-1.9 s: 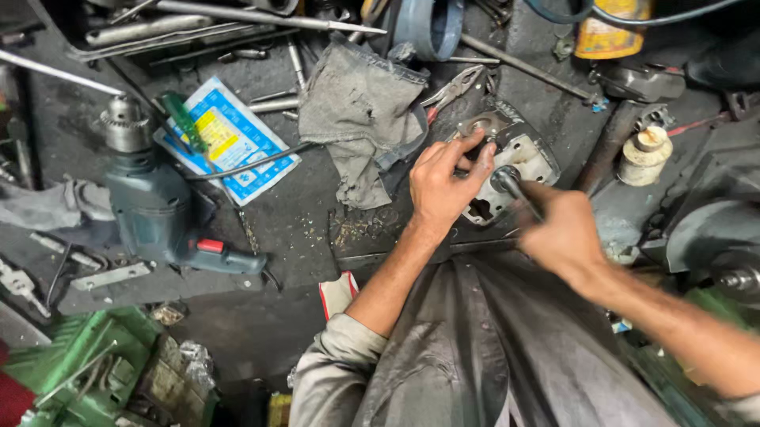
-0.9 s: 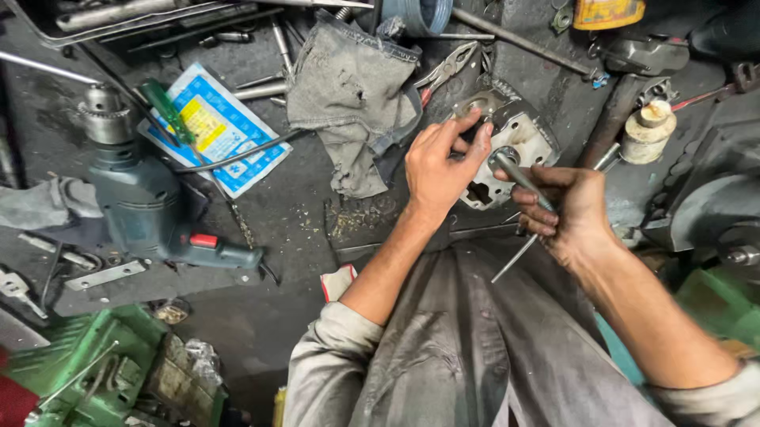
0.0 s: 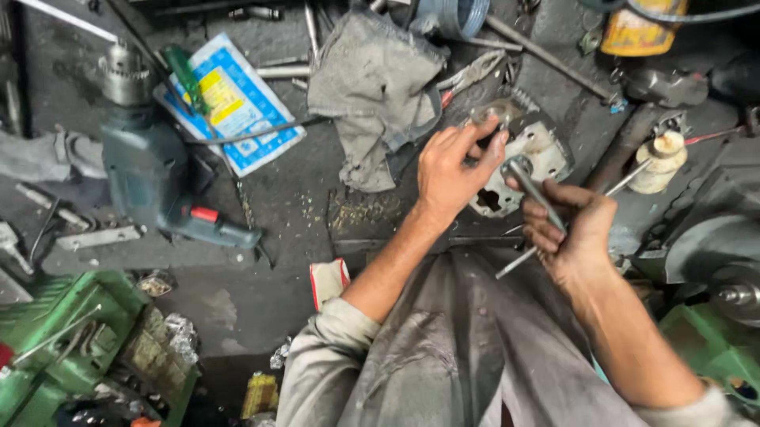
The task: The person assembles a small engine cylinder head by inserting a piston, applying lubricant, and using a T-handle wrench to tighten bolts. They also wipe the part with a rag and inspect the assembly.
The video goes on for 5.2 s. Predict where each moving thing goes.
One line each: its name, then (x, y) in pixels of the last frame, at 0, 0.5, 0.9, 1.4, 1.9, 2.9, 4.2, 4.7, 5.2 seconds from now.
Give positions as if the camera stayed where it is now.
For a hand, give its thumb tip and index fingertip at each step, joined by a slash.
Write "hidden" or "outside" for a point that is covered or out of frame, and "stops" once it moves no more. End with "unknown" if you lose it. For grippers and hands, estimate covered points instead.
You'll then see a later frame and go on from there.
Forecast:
small engine cylinder head: (517, 158) (520, 167) (520, 157) (514, 166) (512, 162) (520, 193) (499, 209) stops
steel T-handle wrench: (543, 204) (522, 203) (542, 200) (519, 188) (538, 200) (573, 224) (581, 205) stops
gray rag: (374, 93) (374, 93) (374, 93) (374, 93) (374, 93) (374, 93) (374, 93) (372, 103) (472, 324)
left hand: (503, 138)/(493, 118) (500, 141)/(490, 125) (502, 139)/(493, 122) (494, 142)/(483, 126) (495, 140)/(486, 121) (505, 167)/(509, 126) (416, 331)/(414, 305) (408, 241)/(369, 209) outside
right hand: (562, 224)/(555, 183) (530, 216)/(528, 170) (557, 197)/(550, 178) (520, 228)/(509, 187) (559, 173)/(536, 177) (544, 251)/(557, 222) (698, 117)/(709, 117) (694, 119)/(706, 116) (477, 415)/(481, 383)

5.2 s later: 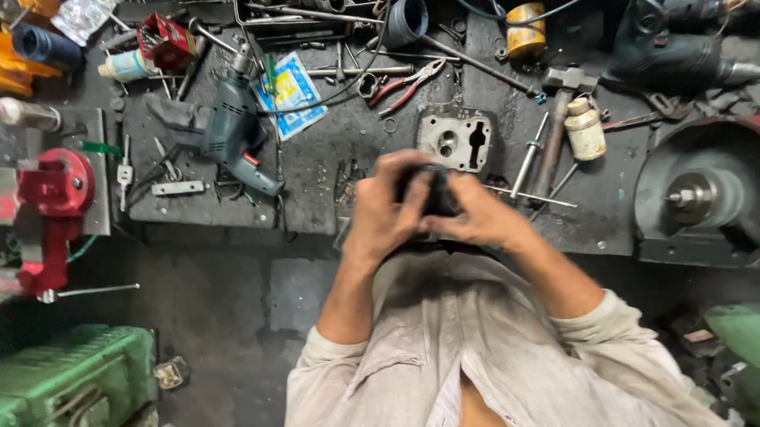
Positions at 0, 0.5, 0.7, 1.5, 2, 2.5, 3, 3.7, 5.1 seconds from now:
small engine cylinder head: (456, 140) (456, 140) (456, 140) (447, 135) (448, 135) (448, 135) (444, 137) (446, 133) (431, 132)
gray rag: (430, 192) (515, 199) (481, 149) (461, 162) (455, 183) (448, 158) (462, 200) (445, 150) (313, 93)
left hand: (412, 172)/(406, 157) (422, 214)/(412, 197) (428, 189)/(402, 157) (436, 180)/(403, 131) (433, 181)/(408, 133) (424, 182)/(406, 134) (433, 182)/(403, 133) (427, 185)/(401, 138) (376, 163)/(389, 156)
right hand: (422, 230)/(418, 181) (533, 220)/(512, 179) (476, 185)/(482, 159) (458, 187)/(460, 169) (452, 163)/(453, 148) (447, 188)/(453, 177) (467, 184)/(460, 171) (450, 185)/(455, 163) (383, 173)/(384, 132)

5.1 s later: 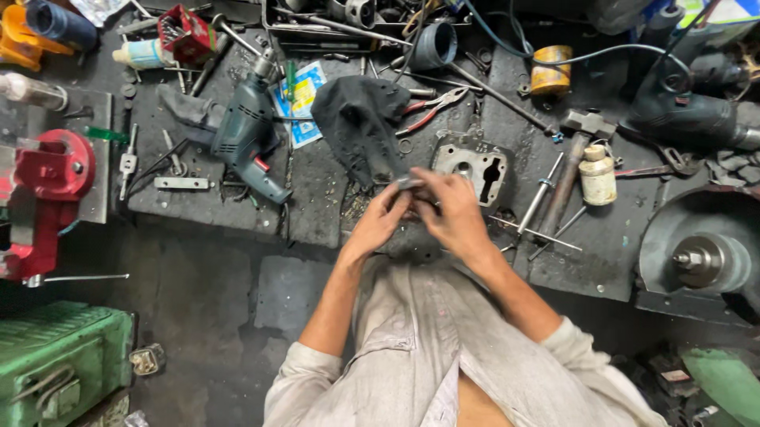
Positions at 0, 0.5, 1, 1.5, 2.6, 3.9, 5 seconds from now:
small engine cylinder head: (471, 171) (471, 171) (471, 171) (471, 171) (471, 171) (471, 171) (476, 150)
gray rag: (360, 121) (362, 127) (408, 178) (435, 209) (404, 178) (409, 116) (409, 116)
small steel engine valve: (406, 183) (331, 210) (379, 196) (430, 228) hidden (403, 227) hidden
left hand: (406, 195)/(418, 189) (323, 218)/(327, 207) (373, 221)/(370, 217) (435, 272)/(442, 275) (427, 244)/(439, 241) (402, 236)/(408, 214) (471, 182)/(437, 159)
right hand: (417, 207)/(426, 169) (398, 190)/(394, 160) (435, 147)/(417, 143) (461, 189)/(433, 198) (442, 212)/(422, 206) (444, 235)/(444, 198) (493, 166)/(493, 133)

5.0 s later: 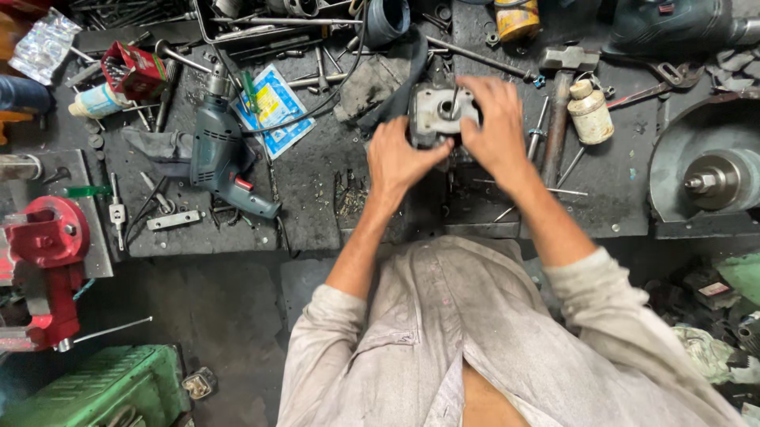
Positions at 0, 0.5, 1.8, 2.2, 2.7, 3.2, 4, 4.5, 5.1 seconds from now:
small engine cylinder head: (445, 113) (456, 89) (480, 53) (471, 54) (469, 49) (457, 41) (459, 43) (457, 41) (460, 35)
left hand: (451, 145)/(411, 128) (458, 58)/(413, 77) (474, 101)/(455, 15) (461, 88)/(451, 15) (472, 109)/(450, 23) (464, 104)/(448, 2) (472, 108)/(454, 13) (464, 98)/(449, 9) (468, 103)/(454, 1)
right hand: (471, 122)/(462, 86) (463, 42)/(462, 33) (478, 19)/(476, 12) (474, 16)/(471, 13) (474, 13)/(476, 14) (473, 11)/(471, 9) (478, 7)/(475, 12) (478, 4)/(473, 10) outside

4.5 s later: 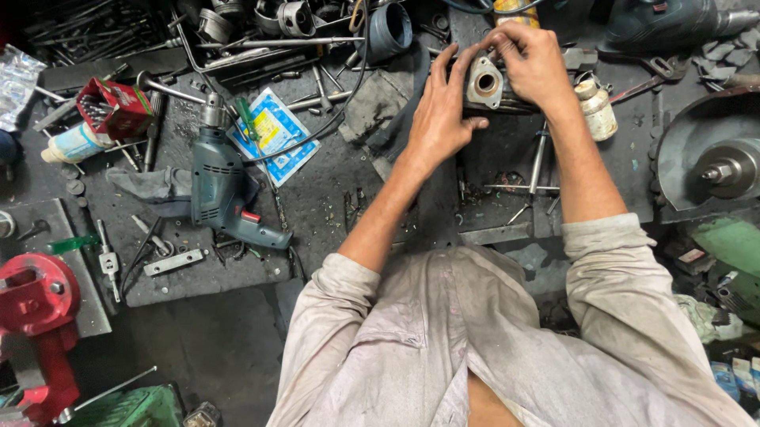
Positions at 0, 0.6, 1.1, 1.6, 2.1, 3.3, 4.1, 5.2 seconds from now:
right hand: (496, 34)/(489, 39) (500, 33)/(492, 30) (500, 31)/(491, 29) (501, 23)/(499, 26) (495, 35)/(488, 39) (502, 28)/(498, 39) (494, 41)/(487, 44) (500, 32)/(495, 42)

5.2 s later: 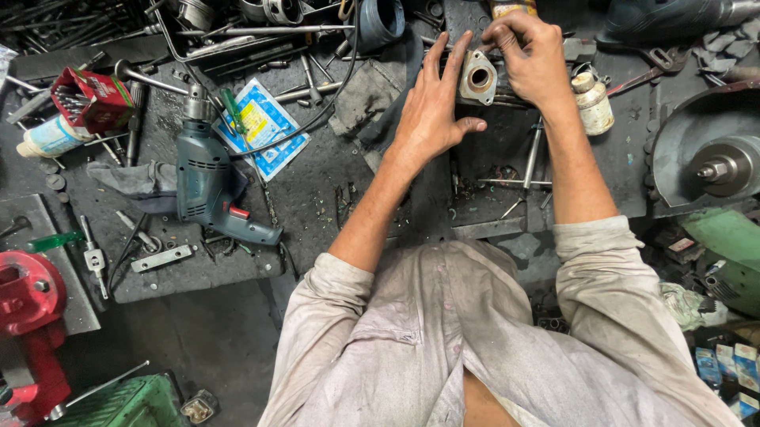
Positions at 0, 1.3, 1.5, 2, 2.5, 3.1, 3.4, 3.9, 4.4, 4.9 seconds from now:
left hand: (484, 131)/(466, 32) (478, 125)/(466, 34) (462, 106)/(459, 37) (478, 120)/(470, 40) (486, 126)/(472, 36) (478, 119)/(468, 40) (482, 127)/(470, 40) (485, 137)/(472, 36) (484, 132)/(472, 32) (485, 114)/(473, 37)
right hand: (494, 23)/(489, 33) (496, 20)/(490, 32) (488, 27)/(485, 36) (494, 27)/(487, 31) (496, 30)/(487, 35) (495, 29)/(488, 35) (499, 29)/(489, 35) (500, 28)/(491, 15) (511, 10)/(495, 15) (501, 23)/(494, 36)

